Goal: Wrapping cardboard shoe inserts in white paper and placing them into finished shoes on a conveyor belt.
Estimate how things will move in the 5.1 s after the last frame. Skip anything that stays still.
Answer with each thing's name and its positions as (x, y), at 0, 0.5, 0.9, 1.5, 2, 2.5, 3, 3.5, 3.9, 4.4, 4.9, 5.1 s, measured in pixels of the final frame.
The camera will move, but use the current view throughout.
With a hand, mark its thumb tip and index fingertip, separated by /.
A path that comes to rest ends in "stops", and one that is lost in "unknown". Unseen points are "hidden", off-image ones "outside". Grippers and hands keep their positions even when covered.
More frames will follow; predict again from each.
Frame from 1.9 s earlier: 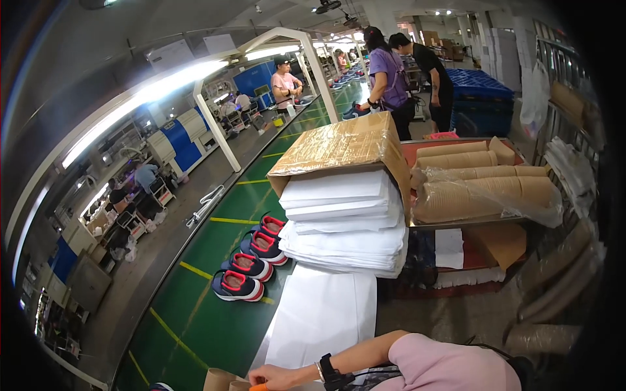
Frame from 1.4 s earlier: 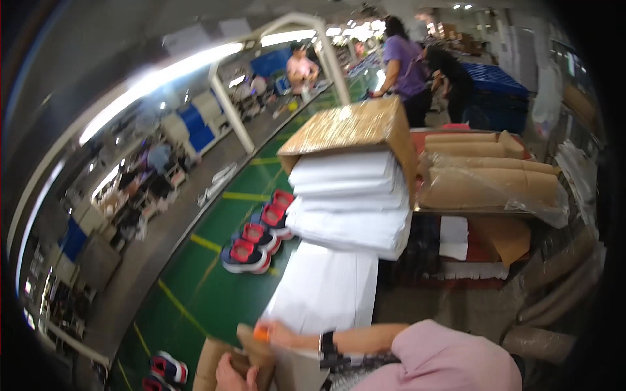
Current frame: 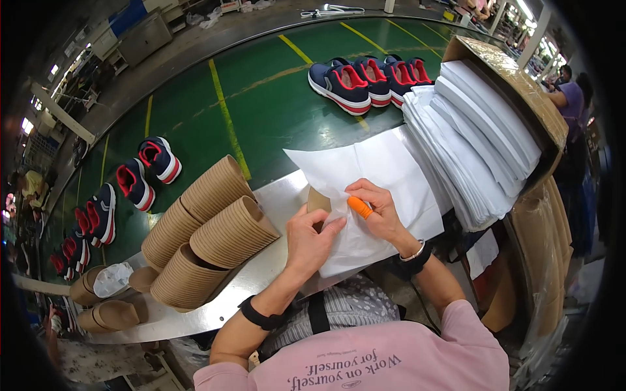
brown cardboard shoe insert: (318, 205) (291, 198) (332, 193) (337, 161) (346, 95) (273, 129) (211, 122) (221, 138) (229, 150) (240, 158) (228, 147) (228, 147)
white tissue paper sheet: (357, 200) (346, 175) (354, 174) (354, 187) (277, 112) (271, 120) (211, 121) (223, 139) (230, 150) (241, 158) (228, 147) (228, 147)
white tissue paper sheet: hidden (351, 217) (351, 217) (351, 217) (351, 217) (351, 217) (351, 217) (351, 217) (351, 217) (351, 217) (353, 193) (350, 200)
navy and red sneaker: (159, 159) (159, 159) (159, 159) (159, 159) (159, 159) (159, 159) (159, 159) (177, 154) (209, 148) (211, 154) (274, 120) (274, 120)
navy and red sneaker: (135, 185) (135, 185) (135, 185) (135, 185) (135, 185) (135, 185) (135, 185) (135, 185) (135, 185) (135, 185) (161, 160) (192, 152)
left hand: (344, 220)/(333, 221) (352, 253)/(334, 247) (341, 213)/(325, 177) (352, 249)/(354, 221) (259, 149)/(276, 131) (292, 149)/(287, 126) (196, 122)/(189, 108) (174, 147)/(173, 145) (216, 137)/(211, 143) (219, 141)/(214, 146) (172, 180)/(167, 173) (195, 177)/(194, 170)
right hand: (353, 199)/(346, 196) (364, 189)/(358, 189) (378, 186)/(369, 177) (351, 154)/(327, 109) (267, 162)/(363, 66) (282, 138)/(300, 137) (213, 153)/(209, 99) (225, 142)/(219, 122) (222, 144)/(221, 127) (229, 152)/(231, 130) (299, 232)/(304, 203) (315, 234)/(320, 225)

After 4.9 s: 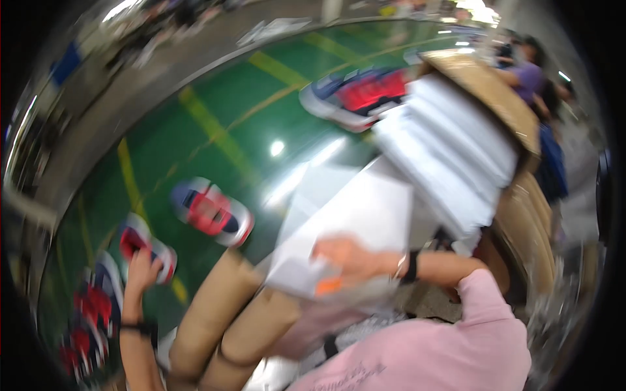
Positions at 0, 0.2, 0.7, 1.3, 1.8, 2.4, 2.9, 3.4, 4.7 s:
brown cardboard shoe insert: hidden hidden hidden (257, 261) (249, 201) (395, 137) (402, 174) (265, 146) (255, 173)
white tissue paper sheet: (342, 225) (340, 229) (316, 215) (307, 239) (299, 176) (316, 129) (373, 152) (256, 134) (254, 173)
navy and red sneaker: (147, 247) (175, 231) (247, 229) (247, 229) (247, 229) (247, 229) (247, 229) (247, 229) (245, 167)
left hand: (160, 259)/(151, 252) (184, 252)/(179, 243) (249, 277)/(240, 248) (268, 268)/(249, 220) (256, 208)/(237, 185) (386, 215)/(375, 184) (353, 166)/(342, 132) (264, 165)/(257, 143) (241, 169)/(232, 175)
right hand: (320, 288)/(316, 260) (327, 279)/(329, 270) (288, 225)/(292, 229) (279, 227)/(279, 231) (312, 173)/(301, 148) (351, 177)/(446, 77) (453, 212)/(501, 168) (291, 210)/(301, 139) (261, 206)/(253, 194)

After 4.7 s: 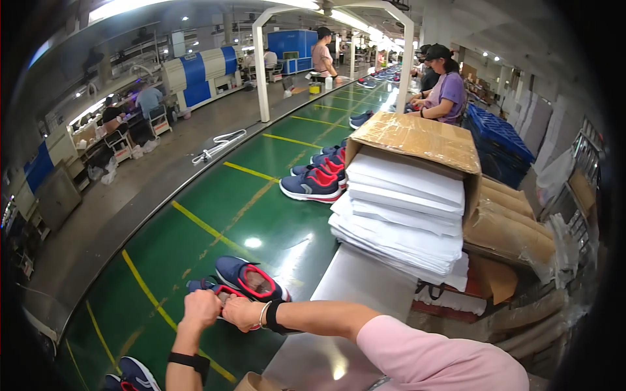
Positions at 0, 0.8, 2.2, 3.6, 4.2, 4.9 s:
brown cardboard shoe insert: hidden outside (357, 305) (305, 283) (399, 227) (395, 250)
white tissue paper sheet: hidden (411, 175) (419, 181) (386, 256) (495, 253) (449, 271)
navy and red sneaker: (217, 295) (247, 273) stops
left hand: (213, 299)/(207, 305) outside/(245, 376) (360, 311)/(355, 306) (337, 294)/(309, 278) (368, 283)/(370, 262) (378, 299)/(339, 276)
right hand: (243, 326)/(233, 317) (256, 389)/(261, 383) (364, 194)/(362, 186) (315, 305)/(308, 283) (373, 271)/(404, 197) (406, 225)/(418, 194)

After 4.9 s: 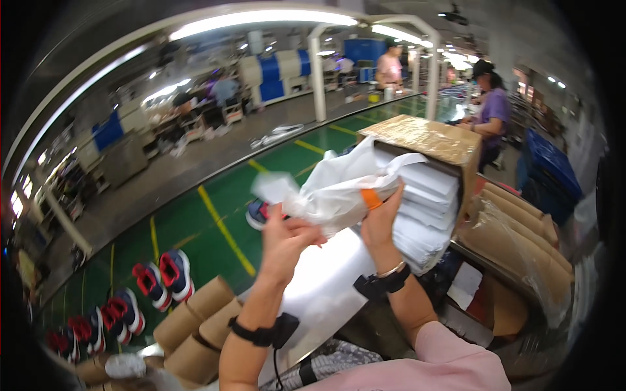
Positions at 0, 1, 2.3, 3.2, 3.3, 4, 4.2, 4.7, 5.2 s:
brown cardboard shoe insert: (347, 200) (305, 228) (219, 228) (208, 272) (205, 272) (213, 262) (215, 259) (221, 251) (221, 251)
white tissue paper sheet: (337, 191) (301, 225) (218, 227) (208, 272) (205, 272) (213, 262) (215, 259) (221, 251) (221, 251)
navy and red sneaker: (153, 285) (153, 285) (153, 285) (192, 275) (189, 278) (208, 279) (214, 280) (223, 256) (223, 256)
left hand: (315, 223)/(298, 204) (285, 215)/(291, 213) (185, 242)/(185, 241) (189, 266)/(188, 274) (189, 266)/(186, 274) (210, 268)/(209, 265) (199, 260)/(194, 260) (185, 381)/(154, 368) (157, 365)/(155, 355)
right hand: (362, 185)/(389, 170) (332, 254)/(337, 234) (215, 238)/(216, 213) (200, 276)/(200, 260) (200, 275)/(198, 260) (220, 293)/(200, 277) (219, 278)/(207, 269) (273, 338)/(260, 318) (260, 342)/(250, 334)

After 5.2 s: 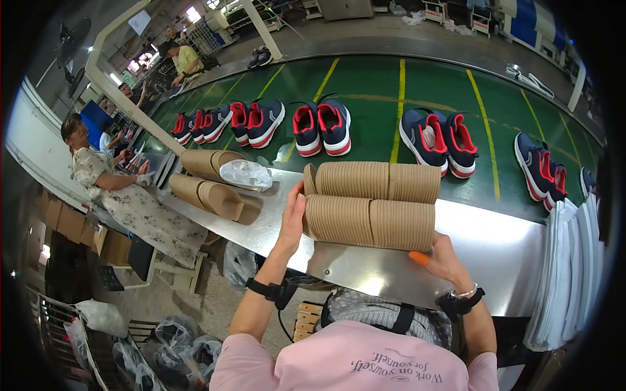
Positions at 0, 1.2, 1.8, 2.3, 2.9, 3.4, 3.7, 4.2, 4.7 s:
brown cardboard shoe insert: hidden (523, 239) (522, 244) (545, 233) (593, 228) (571, 254) (569, 181) (529, 148) (511, 151)
white tissue paper sheet: hidden hidden hidden (553, 240) (591, 207) (572, 254) (569, 177) (528, 149) (510, 151)
navy and red sneaker: (459, 144) (459, 144) (459, 144) (459, 144) (459, 144) (459, 144) (469, 152) (488, 168) (493, 165)
stack of nested cardboard inserts: (369, 222) (385, 217) (385, 217) (385, 217) (385, 217) (385, 217) (385, 217) hidden hidden
left hand: (300, 195)/(303, 182) (502, 251)/(498, 234) (490, 256)/(488, 236) (526, 231)/(523, 203) (545, 204)/(553, 207) (563, 239)/(561, 196) (555, 172)/(548, 152) (496, 143)/(486, 124) (489, 144)/(490, 135)
right hand: (416, 254)/(416, 238) (553, 242)/(554, 235) unknown

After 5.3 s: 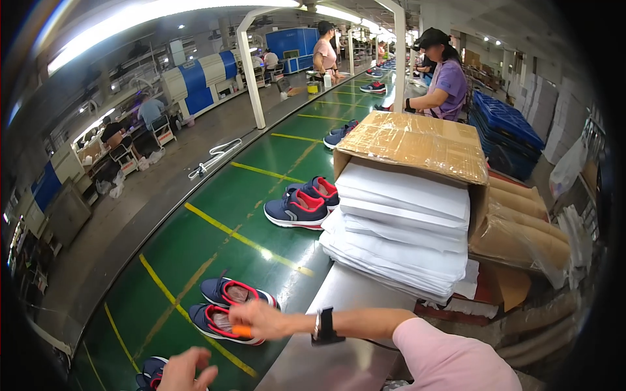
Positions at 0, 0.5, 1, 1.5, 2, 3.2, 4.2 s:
brown cardboard shoe insert: hidden outside outside (351, 267) (341, 291) (338, 238) (351, 286)
white tissue paper sheet: hidden (409, 193) (409, 193) (407, 194) (385, 189) (317, 301) (395, 319)
left hand: (216, 368)/(209, 350) outside outside/(241, 375) (348, 285)/(339, 282) (346, 304)/(337, 302) (366, 298)/(372, 276) (333, 287)/(311, 251)
right hand: (236, 327)/(239, 321) outside (257, 362)/(255, 361) (382, 204)/(374, 191) (386, 182)/(379, 173) (311, 291)/(349, 211) (318, 259)/(338, 209)

